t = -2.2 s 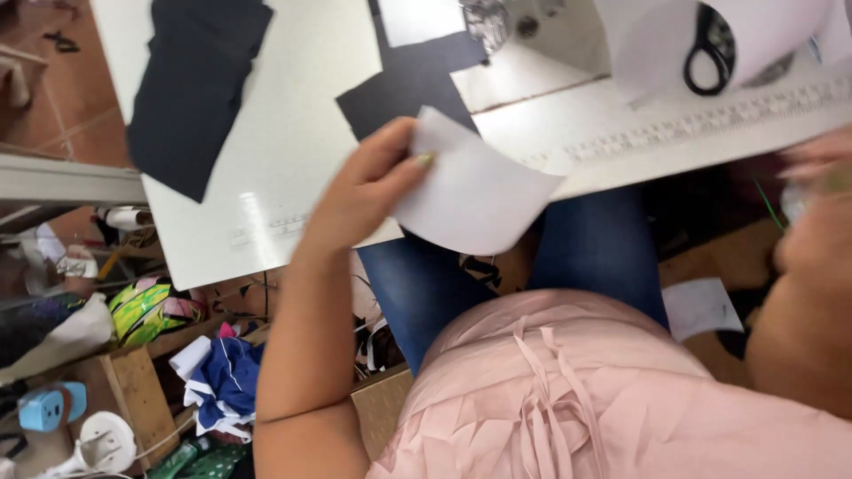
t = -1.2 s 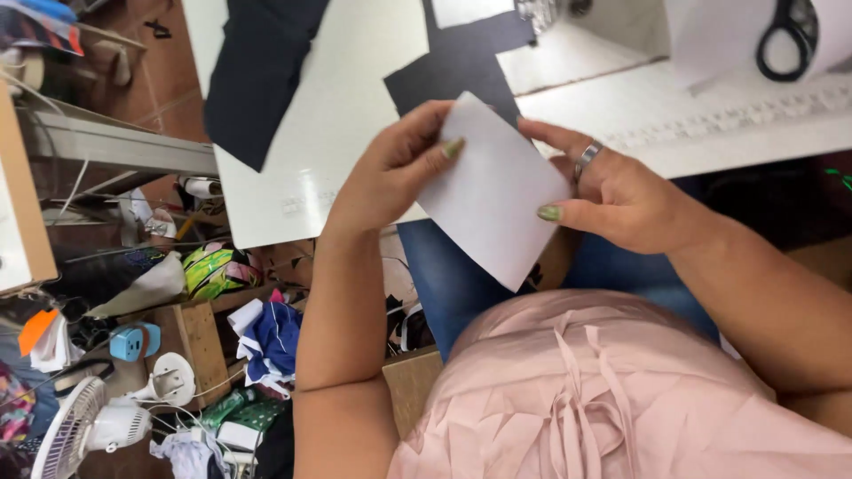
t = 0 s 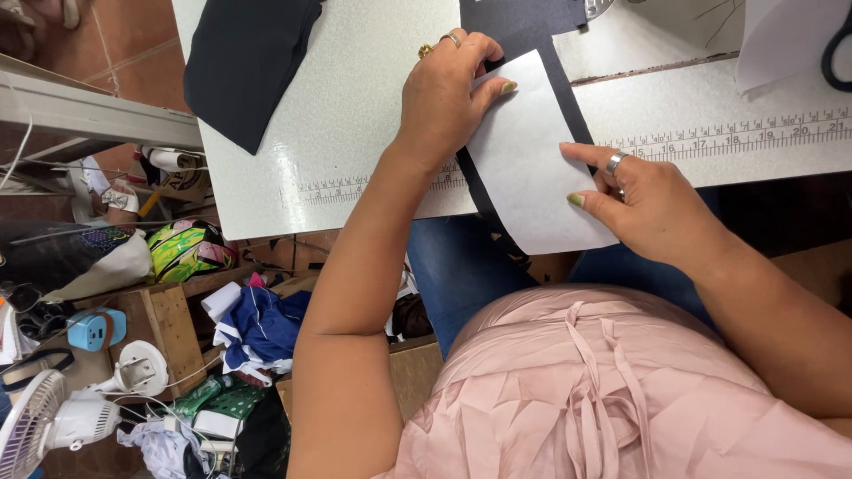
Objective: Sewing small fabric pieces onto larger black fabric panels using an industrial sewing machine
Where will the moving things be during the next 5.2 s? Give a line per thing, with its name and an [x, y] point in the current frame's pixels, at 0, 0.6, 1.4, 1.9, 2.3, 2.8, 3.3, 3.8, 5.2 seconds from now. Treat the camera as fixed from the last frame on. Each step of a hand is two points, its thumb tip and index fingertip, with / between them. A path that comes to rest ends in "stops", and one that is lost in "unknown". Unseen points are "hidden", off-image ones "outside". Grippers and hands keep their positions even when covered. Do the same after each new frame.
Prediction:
white fabric piece: [535, 157] [539, 172] [572, 151] [556, 167] [544, 152] [539, 142] [546, 132] [544, 116] [554, 118]
black fabric panel: [570, 120] [575, 126] [539, 62] [583, 104] [586, 127] [587, 130] [596, 123] [598, 115] [593, 110]
left hand: [508, 84]/[493, 62] [520, 113]/[525, 104] [581, 140]/[574, 100] [549, 101]/[584, 81] [550, 89]/[575, 72] [560, 72]/[579, 54] [564, 55]/[578, 31] [563, 42]/[576, 16] [578, 138]/[583, 65]
right hand: [578, 198]/[564, 149] [585, 208]/[581, 172] [615, 147]/[606, 130] [608, 157]/[590, 149] [638, 71]/[605, 48] [628, 47]/[586, 20] [634, 37]/[583, 14] [614, 82]/[603, 55] [624, 135]/[601, 126]

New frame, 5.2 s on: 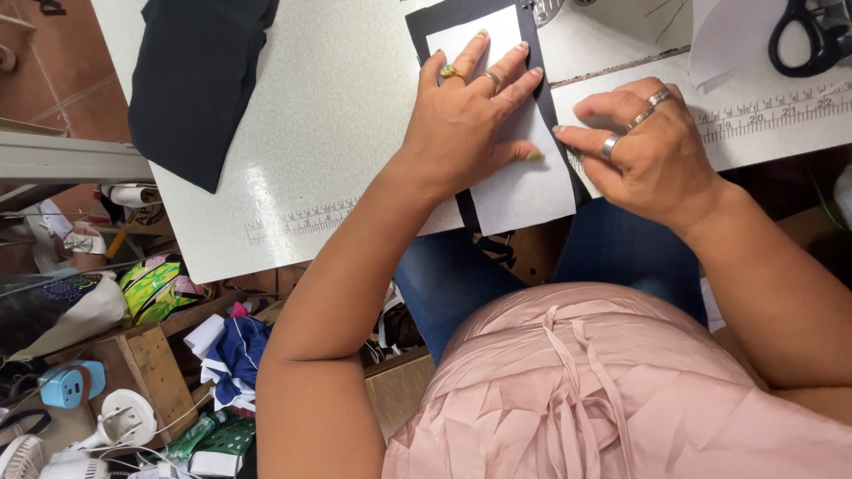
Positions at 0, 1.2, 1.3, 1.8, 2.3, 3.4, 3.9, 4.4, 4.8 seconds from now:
white fabric piece: [513, 129] [504, 96] [504, 70] [478, 53] [482, 41] [491, 11] outside outside outside
black fabric panel: [550, 117] [542, 98] [539, 86] [542, 95] [540, 73] [501, 64] [488, 39] [476, 16] [461, 25]
right hand: [583, 140]/[560, 134] [570, 70]/[551, 61] [575, 78]/[541, 59] [557, 143]/[554, 123] [588, 148]/[559, 141] [580, 59]/[547, 57] [568, 88]/[549, 65] [578, 128]/[565, 114] [577, 131]/[564, 113]

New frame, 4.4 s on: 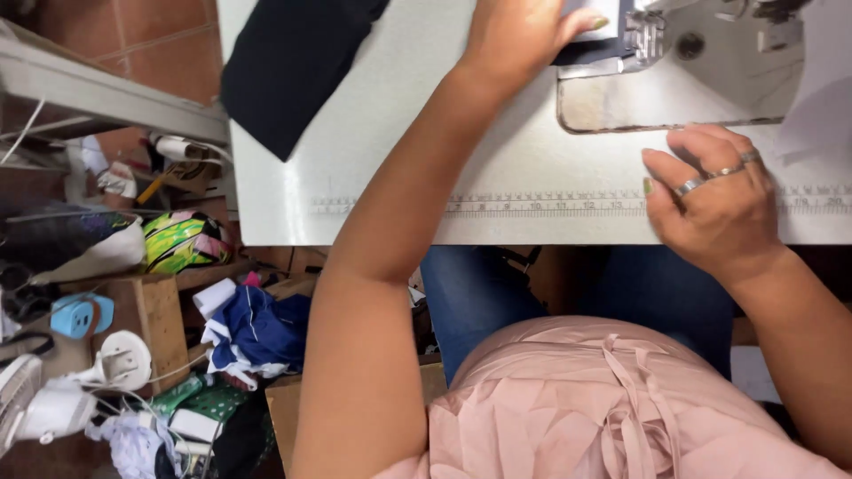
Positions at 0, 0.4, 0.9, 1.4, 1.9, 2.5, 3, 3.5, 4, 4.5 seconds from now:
white fabric piece: [599, 11] [579, 39] stops
black fabric panel: hidden [345, 31] [346, 34] [565, 196] [561, 165] [562, 151] [526, 210] stops
white fabric piece: hidden hidden hidden hidden hidden hidden [648, 332] [590, 221] [572, 192] [578, 170]
left hand: [569, 17]/[535, 2] [341, 21]/[339, 34] [342, 10]/[331, 26] [570, 225]/[571, 211] [570, 144]/[532, 61] [589, 168]/[555, 87] [628, 204]/[647, 185] [552, 139]/[560, 119] [533, 107]/[565, 88] [540, 93]/[566, 79]
right hand: [659, 174]/[650, 159] [655, 177]/[647, 158] [659, 179]/[650, 161] [608, 220]/[600, 207] [783, 183]/[846, 166] unknown

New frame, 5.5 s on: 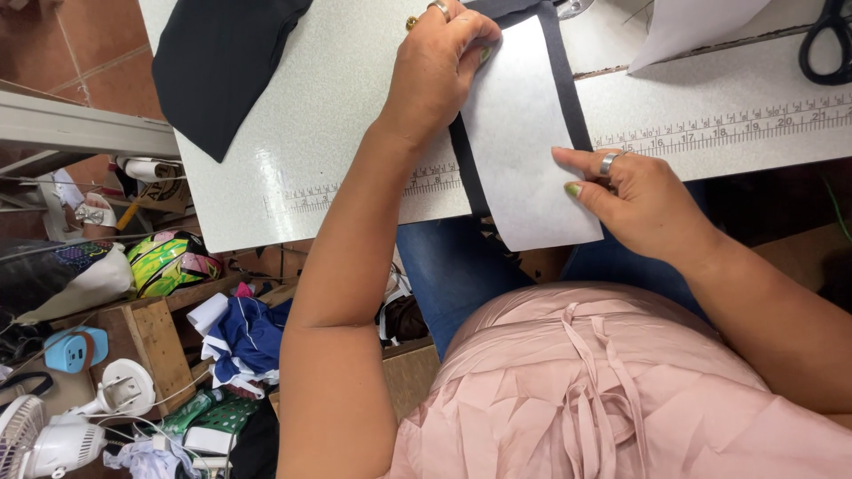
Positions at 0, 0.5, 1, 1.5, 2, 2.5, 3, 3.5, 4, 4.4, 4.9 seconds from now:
black fabric panel: [466, 160] [466, 160] [605, 89] [595, 63] [600, 107] [583, 107] [576, 116] [574, 98] [562, 91] [579, 135] [576, 113]
white fabric piece: [526, 136] [532, 139] [565, 138] [562, 144] [560, 158] [535, 164] [531, 150] [528, 139] [523, 131] [536, 125] [532, 128]
left hand: [481, 47]/[496, 42] [490, 55]/[512, 55] [573, 164]/[562, 79] [570, 143]/[562, 79] [545, 93]/[581, 62] [576, 121]/[564, 43] [572, 109]/[562, 22] [566, 97]/[560, 1] [564, 80]/[551, 4] [554, 150]/[545, 58] [551, 169]/[564, 73]
right hand: [575, 187]/[556, 153] [575, 189]/[554, 154] [600, 126]/[627, 112] [604, 138]/[595, 122] [613, 158]/[598, 143] [643, 109]/[612, 93] [601, 47]/[568, 12] [614, 42]/outside [569, 159]/[579, 111] [584, 177]/[588, 126] [580, 188]/[573, 147]

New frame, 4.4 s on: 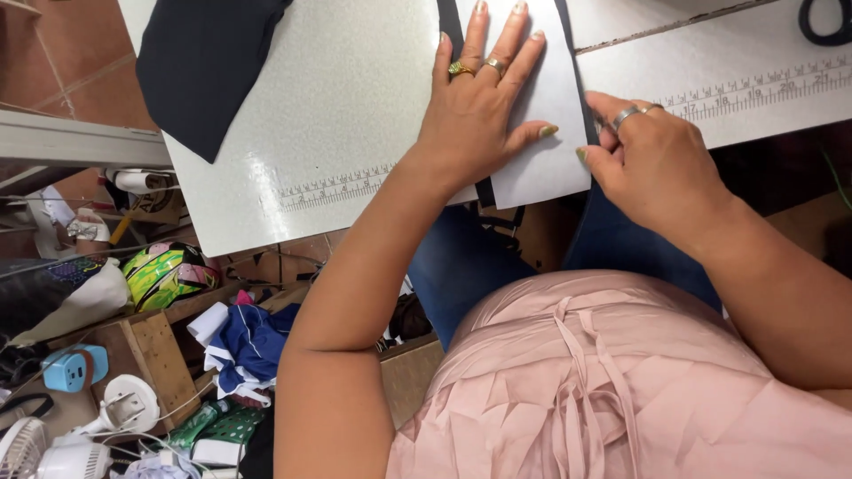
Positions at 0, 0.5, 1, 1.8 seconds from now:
black fabric panel: [583, 104] [572, 89] [568, 63] [570, 62]
white fabric piece: [535, 104] [531, 107] [529, 114] [524, 64]
left hand: [554, 129]/[540, 33] [552, 147]/[561, 47] [570, 77]/[550, 17] unknown
right hand: [587, 154]/[587, 101] [582, 165]/[574, 124] [594, 122]/[585, 113] [602, 50]/[576, 39]

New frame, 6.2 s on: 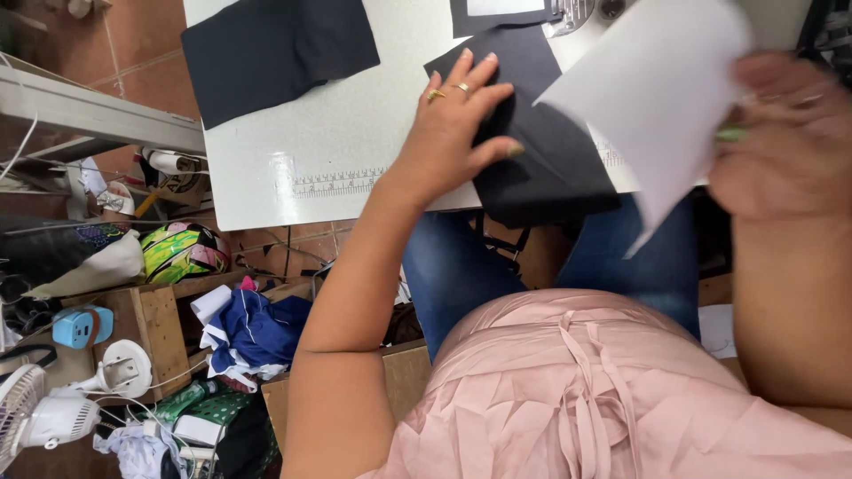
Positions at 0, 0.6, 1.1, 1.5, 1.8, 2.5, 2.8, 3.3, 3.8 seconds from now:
black fabric panel: [539, 140] [477, 161] [477, 161] [477, 161] [477, 161] [594, 103] [592, 102] [581, 82] [579, 89]
white fabric piece: [659, 100] [535, 137] [534, 141] [531, 141] [533, 139] [560, 136] [560, 140] [553, 147] [545, 164]
left hand: [512, 141]/[512, 86] [502, 71]/[491, 44] [498, 68]/[491, 50] [499, 69]/[490, 42] [495, 67]/[490, 39] [565, 158]/[552, 84] [568, 161]/[552, 84] [557, 121]/[558, 79] [570, 110]/[569, 66]
right hand: [736, 127]/[756, 62] [578, 170]/[560, 138] [577, 175]/[556, 149] [576, 173]/[555, 142] [576, 173]/[556, 142] [601, 141]/[614, 135] [605, 138]/[612, 127] [601, 148]/[585, 110] [593, 154]/[574, 120]

